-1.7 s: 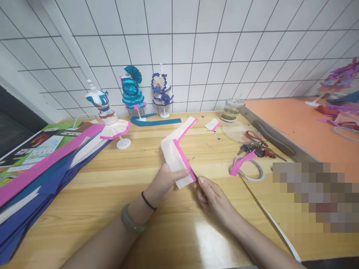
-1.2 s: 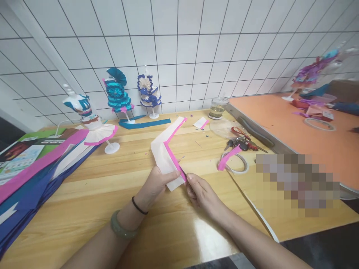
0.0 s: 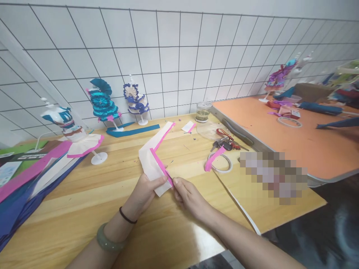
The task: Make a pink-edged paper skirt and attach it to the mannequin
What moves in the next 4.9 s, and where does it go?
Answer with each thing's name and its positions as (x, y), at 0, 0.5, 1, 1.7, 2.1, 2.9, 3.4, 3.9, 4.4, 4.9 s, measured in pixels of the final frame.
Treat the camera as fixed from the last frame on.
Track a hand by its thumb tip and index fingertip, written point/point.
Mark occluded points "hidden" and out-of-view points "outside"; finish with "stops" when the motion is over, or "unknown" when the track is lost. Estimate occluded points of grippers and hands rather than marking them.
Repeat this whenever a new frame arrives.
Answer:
white paper strip with pink edge: (150, 159) (150, 159) (150, 159) (150, 162) (150, 163) (150, 162) (148, 162) (150, 163) (155, 164) (156, 165)
left hand: (169, 176)/(167, 165) (169, 177)/(166, 165) (168, 177)/(167, 166) (169, 178)/(169, 165) (169, 179)/(169, 164) (168, 177)/(168, 166) (165, 173)/(162, 167) (166, 174)/(164, 166) (172, 178)/(170, 170) (173, 179)/(172, 172)

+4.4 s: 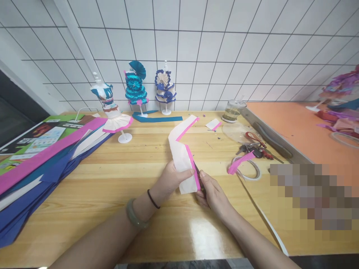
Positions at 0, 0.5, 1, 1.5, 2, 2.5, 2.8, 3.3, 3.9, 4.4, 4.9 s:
white paper strip with pink edge: (180, 153) (181, 154) (181, 153) (181, 153) (182, 153) (182, 154) (182, 153) (177, 155) (171, 151) (179, 154) (182, 155)
green and yellow thread snips: (200, 180) (201, 182) (200, 178) (199, 176) (200, 177) (202, 177) (204, 172) (200, 178) (198, 181) (200, 189) (202, 188)
left hand: (197, 171)/(194, 163) (197, 172)/(195, 165) (197, 172)/(195, 165) (198, 171)/(194, 165) (196, 169)/(195, 165) (198, 174)/(198, 165) (196, 171)/(194, 163) (188, 164)/(186, 157) (180, 155)/(177, 144) (190, 163)/(186, 153) (193, 166)/(189, 156)
right hand: (200, 171)/(199, 187) (201, 170)/(200, 192) (203, 170)/(199, 189) (200, 169)/(198, 185) (199, 170)/(199, 186) (203, 168)/(199, 185) (195, 174)/(197, 180) (187, 185)/(193, 183) (202, 171)/(194, 182) (199, 173)/(196, 197) (201, 172)/(198, 193)

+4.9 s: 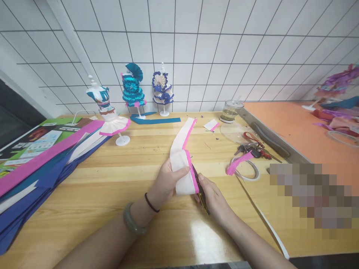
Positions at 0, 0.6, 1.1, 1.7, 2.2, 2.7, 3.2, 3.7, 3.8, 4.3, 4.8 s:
left hand: (192, 168)/(187, 158) (189, 164)/(183, 154) (194, 170)/(188, 161) (194, 170)/(189, 162) (194, 171)/(189, 162) (195, 171)/(190, 163) (195, 171)/(190, 162) (187, 162)/(191, 163) (185, 161)/(188, 158) (184, 159)/(177, 143) (183, 160)/(180, 147)
right hand: (200, 174)/(197, 196) (198, 174)/(199, 196) (200, 172)/(198, 194) (201, 175)/(198, 190) (200, 175)/(197, 189) (200, 174)/(197, 188) (201, 173)/(195, 186) (189, 182)/(187, 187) (187, 185)/(187, 190) (188, 185)/(189, 192) (187, 187)/(191, 196)

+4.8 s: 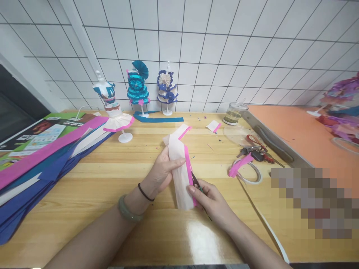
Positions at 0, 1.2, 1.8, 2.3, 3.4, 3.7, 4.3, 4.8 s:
white paper strip with pink edge: (179, 158) (180, 160) (185, 163) (186, 164) (187, 164) (184, 162) (181, 167) (179, 171)
left hand: (187, 160)/(183, 146) (190, 162)/(184, 149) (197, 169)/(189, 151) (197, 170)/(188, 151) (198, 171)/(189, 152) (194, 167)/(186, 149) (185, 158)/(184, 152) (188, 163)/(188, 160)
right hand: (190, 186)/(193, 196) (197, 177)/(195, 190) (202, 174)/(195, 186) (202, 173)/(190, 178) (201, 174)/(194, 185) (203, 173)/(189, 178) (187, 188)/(186, 188) (188, 190)/(188, 190)

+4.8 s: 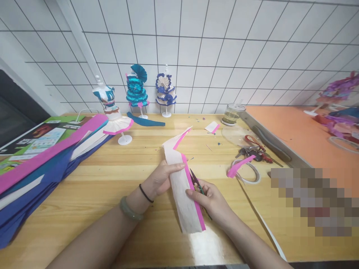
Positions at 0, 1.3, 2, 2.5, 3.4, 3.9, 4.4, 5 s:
white paper strip with pink edge: (178, 172) (182, 172) (184, 174) (185, 175) (185, 174) (185, 175) (184, 173) (177, 174)
left hand: (187, 164)/(187, 161) (192, 173)/(188, 152) (195, 175)/(193, 156) (196, 177)/(194, 159) (197, 178)/(192, 156) (197, 178)/(192, 156) (194, 175)/(191, 155) (182, 160)/(180, 146)
right hand: (187, 190)/(187, 191) (198, 177)/(191, 190) (200, 176)/(191, 186) (199, 176)/(192, 187) (199, 176)/(197, 189) (199, 175)/(197, 190) (200, 175)/(191, 184) (187, 189)/(194, 195)

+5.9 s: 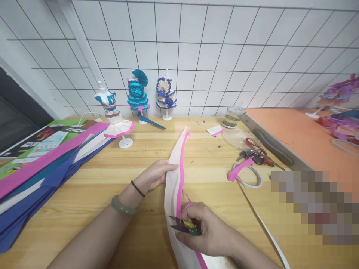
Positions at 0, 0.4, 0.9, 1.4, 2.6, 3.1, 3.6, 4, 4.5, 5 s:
white paper strip with pink edge: (174, 187) (169, 188) (174, 182) (177, 184) (179, 187) (177, 184) (168, 178) (170, 182) (179, 186) (186, 192)
green and yellow thread snips: (187, 226) (188, 213) (195, 194) (193, 191) (198, 198) (203, 195) (211, 191) (221, 185) (201, 199) (202, 196)
left hand: (180, 167)/(181, 169) (167, 151)/(172, 143) (173, 155)/(177, 152) (180, 168)/(179, 157) (187, 175)/(187, 162) (182, 167)/(182, 155) (170, 158)/(171, 151) (174, 161)/(174, 150) (185, 171)/(185, 158) (193, 176)/(191, 168)
right hand: (181, 235)/(194, 233) (179, 218)/(193, 220) (185, 195)/(193, 200) (191, 189)/(195, 202) (193, 183)/(199, 204) (201, 176)/(193, 193) (209, 173)/(200, 182) (219, 169)/(209, 175) (196, 180)/(198, 203) (197, 179)/(196, 194)

